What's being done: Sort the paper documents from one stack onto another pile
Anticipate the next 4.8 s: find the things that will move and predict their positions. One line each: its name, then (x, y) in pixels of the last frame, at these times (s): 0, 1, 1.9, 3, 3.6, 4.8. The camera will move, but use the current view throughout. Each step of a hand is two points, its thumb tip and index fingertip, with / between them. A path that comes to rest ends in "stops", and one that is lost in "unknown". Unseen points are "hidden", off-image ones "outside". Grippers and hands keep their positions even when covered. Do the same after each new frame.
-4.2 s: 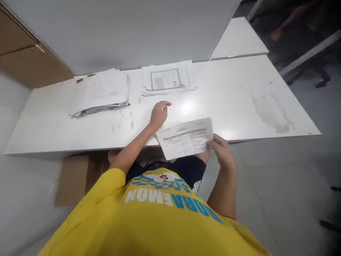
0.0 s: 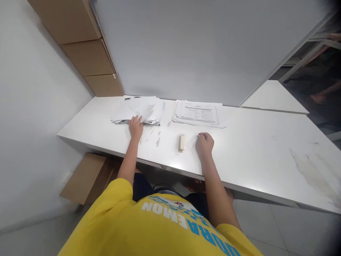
white document with oval stamp: (142, 110) (151, 145) (150, 149) (164, 157) (169, 140) (169, 141)
left hand: (140, 123)/(142, 118) (159, 156)/(162, 147) (151, 158)/(155, 154) (143, 154)/(130, 139) (153, 141)/(153, 136) (119, 153)/(121, 151)
right hand: (202, 137)/(198, 135) (204, 144)/(199, 142) (171, 171)/(165, 169) (182, 164)/(177, 161) (182, 150)/(180, 146) (182, 149)/(180, 144)

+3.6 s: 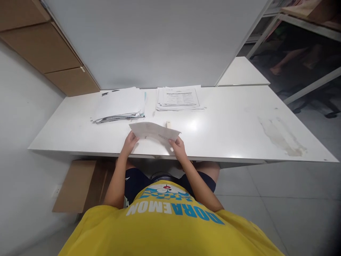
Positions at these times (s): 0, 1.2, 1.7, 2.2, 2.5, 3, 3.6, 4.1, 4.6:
white document with oval stamp: (155, 132) (155, 132) (153, 133) (152, 134) (152, 134) (160, 140) (181, 153) (185, 152) (187, 150)
left hand: (139, 136)/(139, 130) (107, 155)/(109, 152) (114, 153)/(115, 149) (99, 152)/(101, 150) (96, 154)/(96, 152) (132, 130)/(132, 128) (171, 132)/(172, 124) stops
right hand: (169, 138)/(167, 135) (169, 138)/(166, 133) (168, 139)/(164, 136) (167, 140)/(164, 136) (167, 140)/(163, 136) (176, 144)/(172, 142) (196, 154)/(194, 154) (199, 153)/(198, 152) (202, 151)/(199, 151)

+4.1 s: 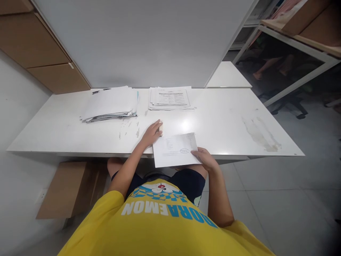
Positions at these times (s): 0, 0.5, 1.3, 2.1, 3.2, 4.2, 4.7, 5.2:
white document with oval stamp: (175, 150) (177, 148) (179, 146) (179, 143) (170, 97) (169, 101) stops
left hand: (162, 131)/(164, 124) (161, 131)/(163, 123) (165, 133)/(165, 125) (163, 135)/(164, 126) (165, 135)/(167, 128) (163, 135)/(167, 129) (118, 115)/(118, 111) (126, 117)/(116, 109)
right hand: (189, 152)/(188, 151) (192, 150)/(190, 150) (192, 148)/(190, 147) (191, 148)/(189, 147) (180, 99)/(184, 91) unknown

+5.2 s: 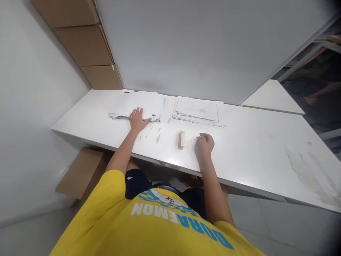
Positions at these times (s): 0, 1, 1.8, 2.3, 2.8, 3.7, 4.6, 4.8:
densely printed form: (136, 104) (146, 100) (146, 143) (148, 145) (146, 145) (143, 145) (146, 144) (145, 149)
left hand: (150, 118)/(142, 108) (132, 109)/(138, 106) (116, 154)/(121, 148) (119, 158)/(125, 157) unknown
right hand: (202, 137)/(200, 135) (201, 137)/(198, 135) (190, 149)/(184, 146) (165, 162)/(164, 151) (167, 160)/(165, 155) (162, 167)/(159, 155) (171, 173)/(167, 161) (173, 178)/(170, 168)

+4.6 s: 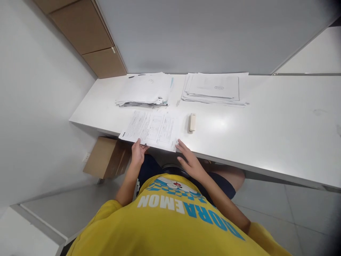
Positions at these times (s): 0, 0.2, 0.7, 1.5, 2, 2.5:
densely printed form: (151, 129) (152, 135) (167, 150) (218, 169) (227, 148) (228, 146)
left hand: (141, 137)/(142, 141) (140, 144)/(142, 147) (126, 147)/(132, 143) (194, 154)/(197, 143) (187, 136)/(190, 130) (189, 133)/(192, 129)
right hand: (178, 157)/(174, 146) (181, 161)/(178, 152) (195, 162)/(194, 159) (274, 172)/(276, 171) (272, 163)/(275, 168) (275, 160)/(278, 164)

